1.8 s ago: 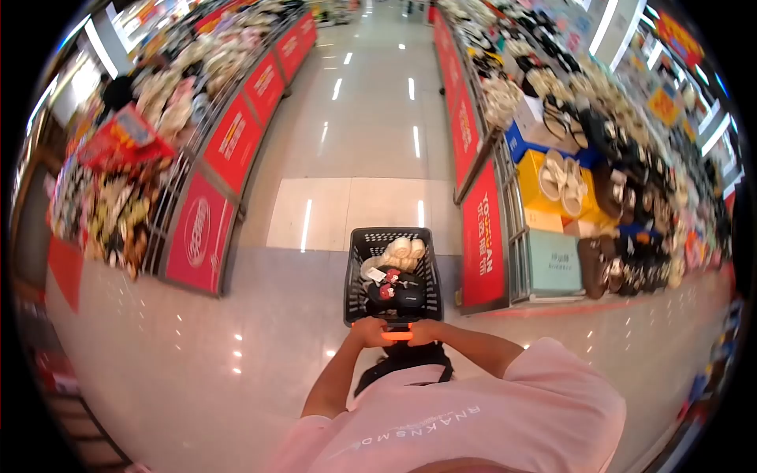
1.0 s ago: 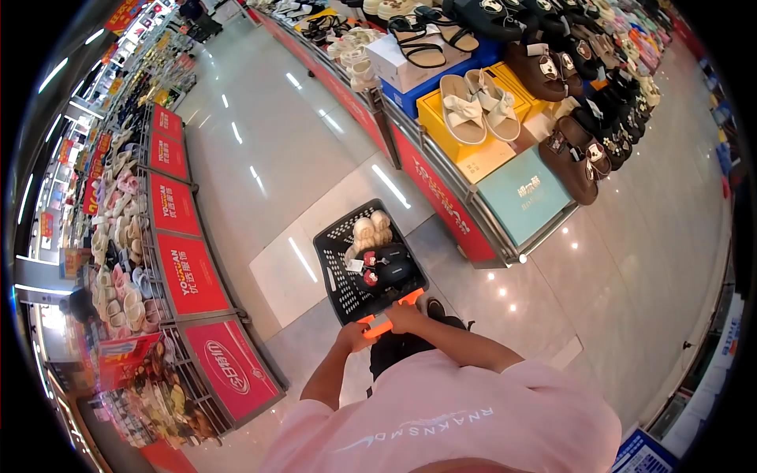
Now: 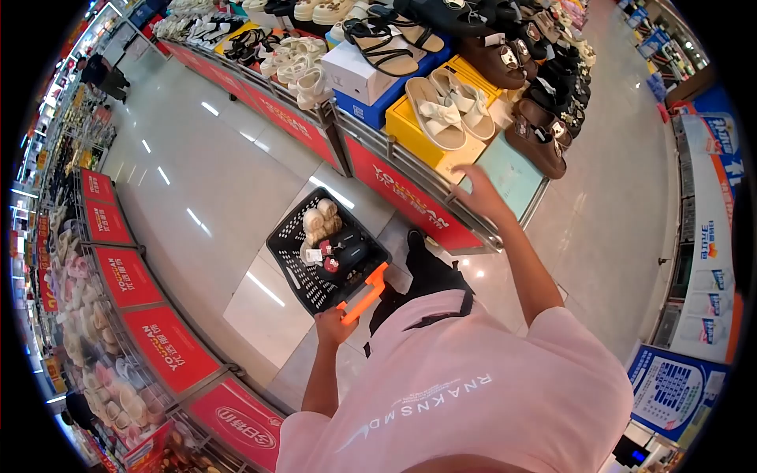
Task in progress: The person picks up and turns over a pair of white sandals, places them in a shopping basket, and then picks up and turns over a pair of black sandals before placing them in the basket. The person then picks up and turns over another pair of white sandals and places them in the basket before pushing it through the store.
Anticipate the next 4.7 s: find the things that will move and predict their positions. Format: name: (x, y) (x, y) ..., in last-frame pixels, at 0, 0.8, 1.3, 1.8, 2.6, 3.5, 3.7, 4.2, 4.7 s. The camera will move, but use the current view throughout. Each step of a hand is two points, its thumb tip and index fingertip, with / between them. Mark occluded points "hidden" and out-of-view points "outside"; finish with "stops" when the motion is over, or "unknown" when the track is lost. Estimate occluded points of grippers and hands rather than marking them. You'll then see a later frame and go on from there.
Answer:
black shopping basket with orange handle: (329, 253) (330, 231) stops
pair of white bow sandals: (448, 109) (446, 107) (446, 106) (445, 108) (516, 146) (560, 202) (570, 204) (571, 195) (561, 180)
left hand: (356, 320)/(345, 319) (420, 152)/(412, 151) (458, 110)/(449, 103) (448, 107)/(443, 106) (468, 97)/(460, 88) (574, 165)/(571, 149) (581, 168)/(577, 155) (563, 147)/(569, 155) (568, 175)/(569, 165)
right hand: (454, 183)/(457, 169) (469, 98)/(463, 95) (477, 108)/(472, 98) (467, 119)/(467, 104) (547, 145)/(536, 130) (587, 209)/(579, 196) (601, 210)/(594, 197) (592, 217)/(600, 200) (563, 212)/(578, 197)

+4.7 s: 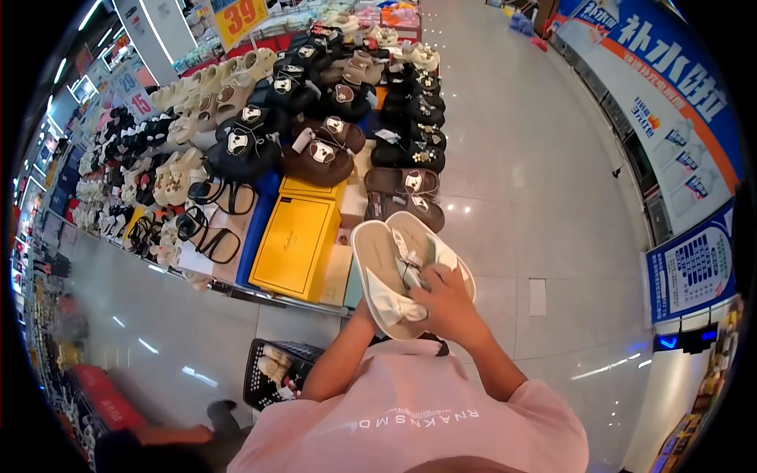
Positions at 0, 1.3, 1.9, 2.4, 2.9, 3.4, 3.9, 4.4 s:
black shopping basket with orange handle: (284, 376) (284, 376) (284, 376) (284, 376) (284, 376) (274, 400) stops
pair of white bow sandals: (408, 272) (365, 294) (364, 317) (357, 352) (343, 361) (311, 369) (235, 338) (235, 338)
left hand: (406, 271)/(412, 246) (261, 299)/(292, 280) (317, 329)/(342, 314) (326, 368)/(340, 350) (302, 424)/(295, 422) (319, 438)/(314, 441) (317, 438)/(313, 437) (313, 432)/(311, 435)
right hand: (412, 319)/(418, 298) (303, 340)/(297, 301) (368, 347)/(364, 326) (375, 368)/(359, 350) (312, 402)/(305, 385) (269, 391)/(276, 391) (296, 407)/(302, 405) (318, 420)/(314, 416)

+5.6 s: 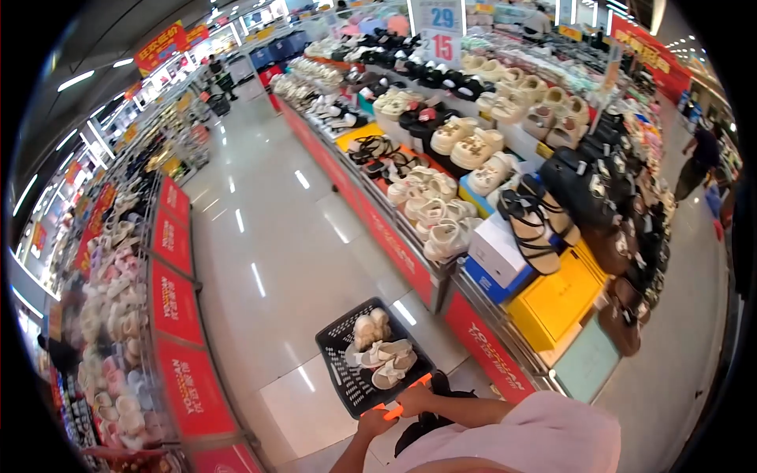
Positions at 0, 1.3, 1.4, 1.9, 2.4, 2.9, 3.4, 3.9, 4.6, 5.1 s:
black shopping basket with orange handle: (374, 357) (334, 296) (334, 292) (328, 271) (329, 253) (314, 230) (300, 213) (303, 200) (292, 185) (291, 174)
left hand: (399, 419)/(392, 418) (340, 343)/(339, 343) (340, 335)/(339, 334) (332, 312)/(330, 311) (319, 295)/(317, 297) (315, 257)/(311, 259) (310, 227)/(306, 231) (299, 217)/(294, 220) (294, 202)/(292, 203) (303, 188)/(301, 188)
right hand: (406, 412)/(405, 406) (348, 339)/(352, 335) (350, 331)/(354, 329) (340, 304)/(344, 303) (326, 291)/(331, 294) (325, 256)/(328, 256) (316, 226)/(318, 225) (300, 209)/(300, 209) (382, 129)/(383, 126) (386, 148)/(393, 146)

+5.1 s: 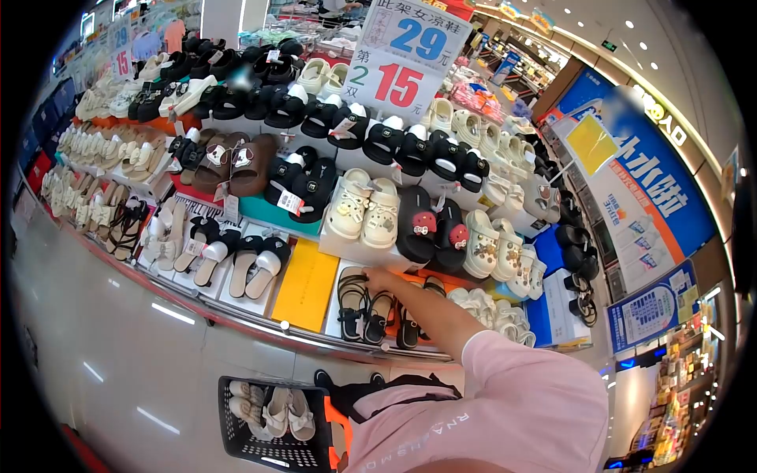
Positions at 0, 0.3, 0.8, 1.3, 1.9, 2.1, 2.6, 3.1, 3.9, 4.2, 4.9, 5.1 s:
pair of black strappy sandals: (364, 305) (366, 302) (405, 313) (517, 330) (531, 337) (539, 348) (500, 332) (481, 315) (510, 333) (496, 346) (462, 407) (420, 455)
left hand: (350, 433)/(336, 433) (344, 426)/(330, 423) (342, 430)/(325, 425) (471, 381)/(448, 344) (470, 308)/(494, 307) (479, 280)/(500, 280) (411, 273)/(453, 268) (379, 262)/(408, 245) (468, 320)/(466, 322) (448, 348)/(449, 346) (391, 422)/(396, 414) (356, 468)/(356, 456)
right hand: (364, 284)/(363, 274) (366, 284)/(367, 275) (420, 286)/(422, 290) (538, 297)/(535, 300) (544, 363)/(549, 357) (546, 373)/(555, 359) (492, 354)/(503, 337) (478, 343)/(493, 324) (521, 333)/(518, 342) (510, 337)/(508, 346) (486, 382)/(486, 389) (443, 420)/(447, 427)

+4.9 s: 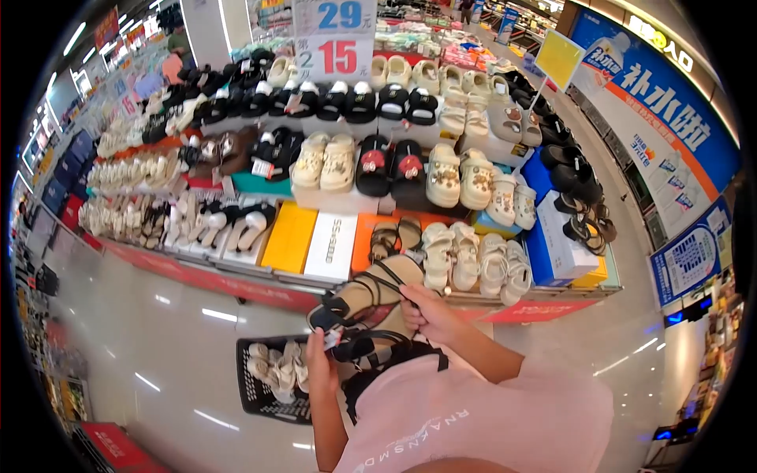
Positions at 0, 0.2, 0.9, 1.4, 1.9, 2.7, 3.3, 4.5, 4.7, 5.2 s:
black shopping basket with orange handle: (282, 378) (282, 378) (282, 378) (282, 378) (282, 378) (270, 391) (265, 380) (218, 352) (209, 348) (191, 345)
pair of black strappy sandals: (367, 310) (315, 343) (256, 394) (274, 370) (260, 382) (270, 402) (160, 335) stops
left hand: (316, 330)/(327, 326) (278, 371)/(283, 361) (255, 424)/(257, 411) (291, 411)/(292, 408) (316, 406)/(321, 410) (316, 406)/(318, 413) (301, 408)/(305, 417) (229, 388)/(235, 394) (218, 382)/(224, 388) (200, 370)/(204, 374)
right hand: (403, 288)/(407, 299) (337, 316)/(345, 328) (251, 378)/(257, 378) (274, 355)/(278, 351) (254, 380)/(257, 379) (268, 404)/(266, 398) (303, 376)/(308, 374) (238, 359)/(246, 356) (225, 351)/(233, 350) (199, 339)/(206, 338)

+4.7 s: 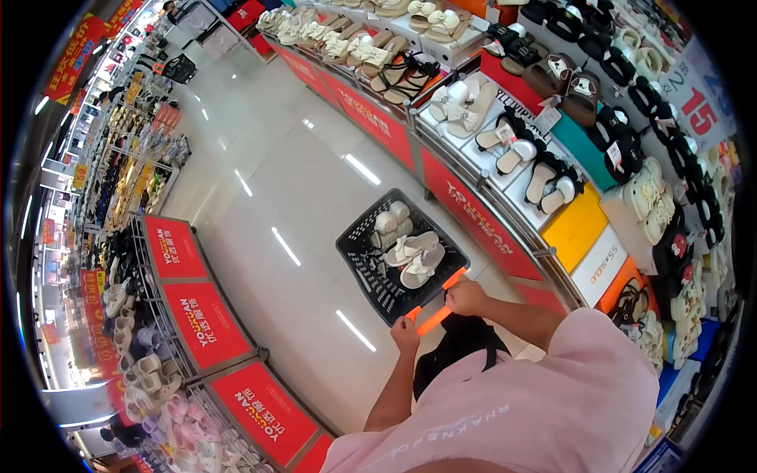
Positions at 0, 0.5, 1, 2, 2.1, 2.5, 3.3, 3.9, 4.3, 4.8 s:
black shopping basket with orange handle: (402, 257) (366, 235) (336, 236) (353, 206) (356, 202) (356, 185) (303, 160) (291, 151) (298, 134) (304, 125)
left hand: (407, 317)/(408, 325) (388, 288)/(389, 295) (376, 272)/(378, 278) (360, 256)/(362, 262) (359, 251)/(360, 257) (349, 238)/(349, 248) (318, 196)/(319, 207) (308, 182)/(309, 192) (308, 175)/(308, 192) (303, 172)/(302, 187)
right hand: (448, 299)/(455, 300) (422, 264)/(428, 266) (405, 244)/(413, 246) (373, 239)/(381, 241) (373, 236)/(379, 236) (362, 224)/(365, 226) (325, 185)/(335, 186) (315, 173)/(327, 175) (310, 163)/(321, 167) (307, 152)/(313, 156)

